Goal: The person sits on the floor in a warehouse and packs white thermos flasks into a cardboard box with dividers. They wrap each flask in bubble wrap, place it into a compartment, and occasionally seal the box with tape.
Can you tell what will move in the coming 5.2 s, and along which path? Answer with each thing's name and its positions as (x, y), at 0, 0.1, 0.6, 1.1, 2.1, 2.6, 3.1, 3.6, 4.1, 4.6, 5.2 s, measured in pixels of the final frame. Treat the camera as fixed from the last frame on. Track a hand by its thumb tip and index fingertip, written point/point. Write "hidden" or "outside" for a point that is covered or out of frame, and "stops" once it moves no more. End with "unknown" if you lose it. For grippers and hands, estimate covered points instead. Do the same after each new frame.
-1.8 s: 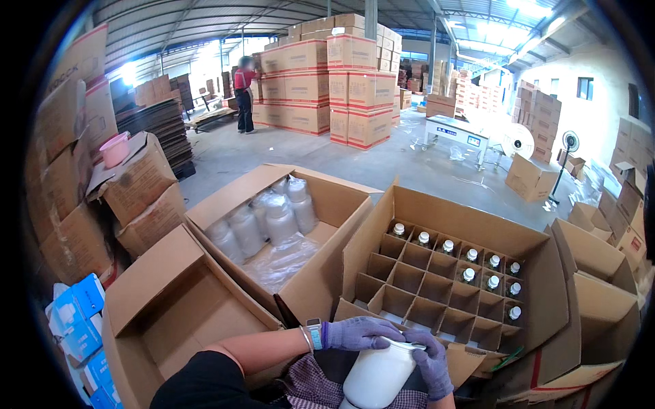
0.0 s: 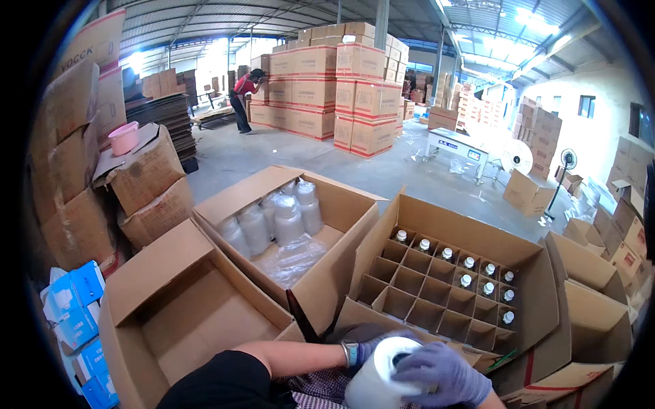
white thermos jug with handle: (381, 378) (366, 398) (357, 399) outside (374, 384) outside (392, 397) (386, 370) (392, 360) stops
green-handled pronged tool: (501, 360) (501, 360) (501, 360) (501, 360) (530, 349) (417, 381) (433, 381) (521, 313) (512, 337) (503, 357) (503, 357)
left hand: (407, 345)/(420, 340) (404, 360)/(419, 359) (357, 393)/(378, 373) (347, 406)/(368, 387) (345, 377)/(362, 364) (353, 388)/(386, 384) outside/(383, 384) (360, 374)/(371, 354) (299, 236)/(286, 221) (305, 172)/(303, 169) (295, 216)/(292, 212)
right hand: (405, 396)/(392, 373) outside/(362, 391) outside/(361, 384) outside/(339, 397) (535, 338)/(522, 341) outside (425, 394)/(428, 390) (514, 321)/(518, 319) (499, 352)/(515, 340) (504, 350)/(516, 331) (477, 356)/(488, 336)

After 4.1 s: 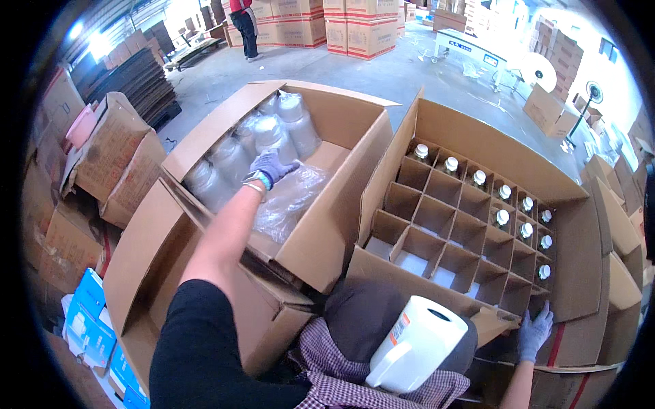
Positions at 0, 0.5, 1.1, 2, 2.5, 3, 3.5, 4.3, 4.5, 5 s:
white thermos jug with handle: (418, 345) (418, 345) (418, 345) (418, 345) (418, 345) (418, 345) (415, 342) (505, 397) outside hidden
green-handled pronged tool: (550, 315) (535, 328) stops
clear plastic bag: (273, 138) (273, 138) (286, 143) (543, 178) (462, 193) (438, 253) (431, 306) (502, 367) outside hidden
left hand: (293, 163)/(274, 147) (285, 81)/(285, 77) (287, 136)/(284, 131) unknown
right hand: (529, 314)/(547, 303) (539, 325)/(555, 305) (512, 335)/(528, 313) (488, 204)/(570, 175) (503, 193)/(524, 176) (458, 299)/(471, 286) (435, 373)/(439, 367) outside outside unknown

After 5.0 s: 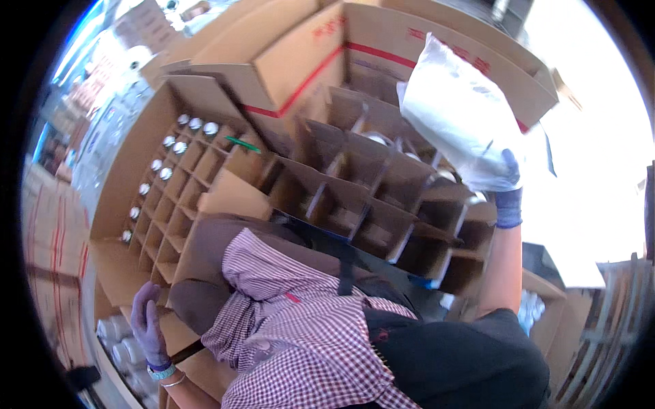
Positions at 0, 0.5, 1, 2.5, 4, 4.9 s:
empty cardboard box with red stripes: (200, 378) (200, 378) (200, 378) hidden hidden outside
left hand: (154, 303)/(151, 287) (180, 368)/(170, 360) outside unknown
right hand: (492, 159)/(505, 141) (343, 98)/(350, 92) (206, 168)/(205, 146) outside unknown

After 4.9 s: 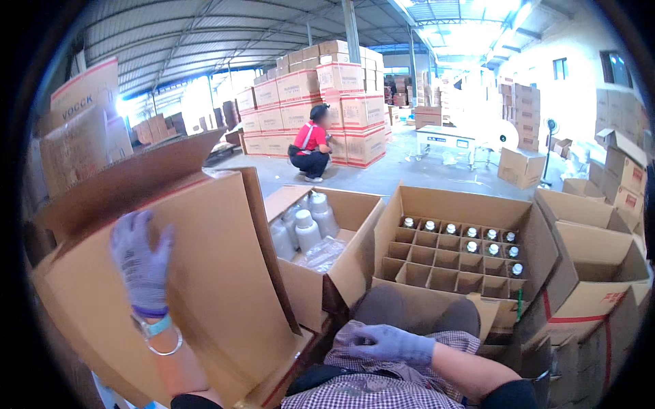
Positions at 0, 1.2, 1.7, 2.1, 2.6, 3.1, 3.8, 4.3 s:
black and yellow utility knife: hidden hidden hidden hidden hidden (461, 310) (334, 257) (132, 197)
left hand: (177, 233)/(163, 219) (409, 334)/(415, 329) (394, 352)/(399, 348) (399, 336)/(396, 334) (404, 369)/(402, 366) (437, 311)/(445, 309) (287, 281)/(279, 264) (117, 254)/(100, 235)
right hand: (351, 350)/(349, 342) (386, 360)/(390, 355) (379, 365)/(384, 352) (388, 380)/(387, 370) (392, 383)/(381, 378) (484, 304)/(474, 300) (331, 260)/(314, 251) (137, 202)/(144, 197)

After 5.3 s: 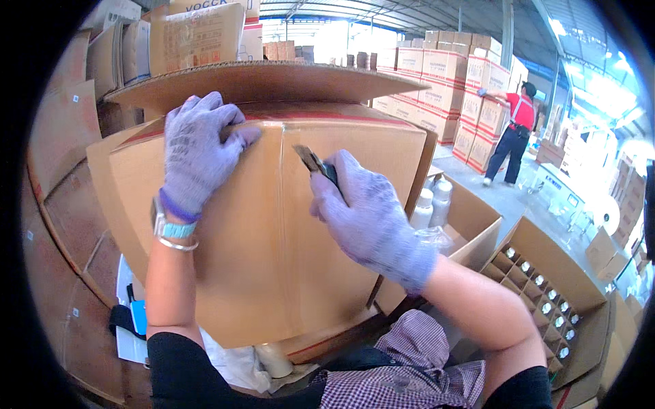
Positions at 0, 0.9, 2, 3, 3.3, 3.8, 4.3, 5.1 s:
empty cardboard box with red stripes: (266, 215) (272, 214) (257, 200) (295, 96) (355, 157) (394, 168) (387, 172) (384, 183)
black and yellow utility knife: (319, 169) (310, 268) hidden hidden hidden (517, 66) (541, 219) (526, 252)
left hand: (247, 134)/(228, 127) (275, 113)/(258, 109) (154, 261)/(147, 253) (314, 212)/(322, 195) (375, 278)/(392, 268) (334, 275)/(332, 251) (374, 67)/(372, 29) (350, 91)/(335, 51)
right hand: (317, 176)/(331, 178) (321, 286)/(323, 287) (397, 191)/(394, 192) outside (500, 31)/(502, 23) (525, 77)/(531, 70) (543, 220)/(542, 216) (525, 259)/(525, 253)

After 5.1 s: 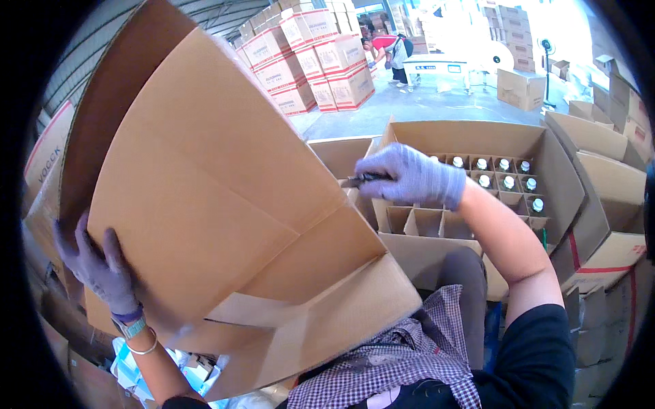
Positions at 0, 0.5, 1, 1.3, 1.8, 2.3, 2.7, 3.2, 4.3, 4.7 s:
empty cardboard box with red stripes: (225, 215) (228, 195) (212, 223) (213, 219) (208, 214) (214, 194) (191, 215) (360, 225) (269, 199) (230, 123)
black and yellow utility knife: (363, 180) (327, 259) hidden hidden hidden (226, 204) (421, 104) (559, 146) (456, 142) (408, 145)
left hand: (101, 222)/(80, 206) (249, 232)/(186, 175) (214, 277)/(184, 203) (127, 283)/(126, 216) (228, 310)/(217, 297) (153, 274)/(133, 265) (99, 313)/(64, 278) outside/(348, 393) (170, 274)/(177, 259) (186, 161)/(189, 157)
right hand: (365, 190)/(366, 181) (330, 261)/(328, 249) (282, 297)/(275, 293) (248, 266)/(225, 257) (228, 249)/(222, 244) (230, 186)/(221, 182) (430, 100)/(419, 79) (550, 151)/(553, 138) (435, 108)/(410, 107) (404, 124)/(405, 118)

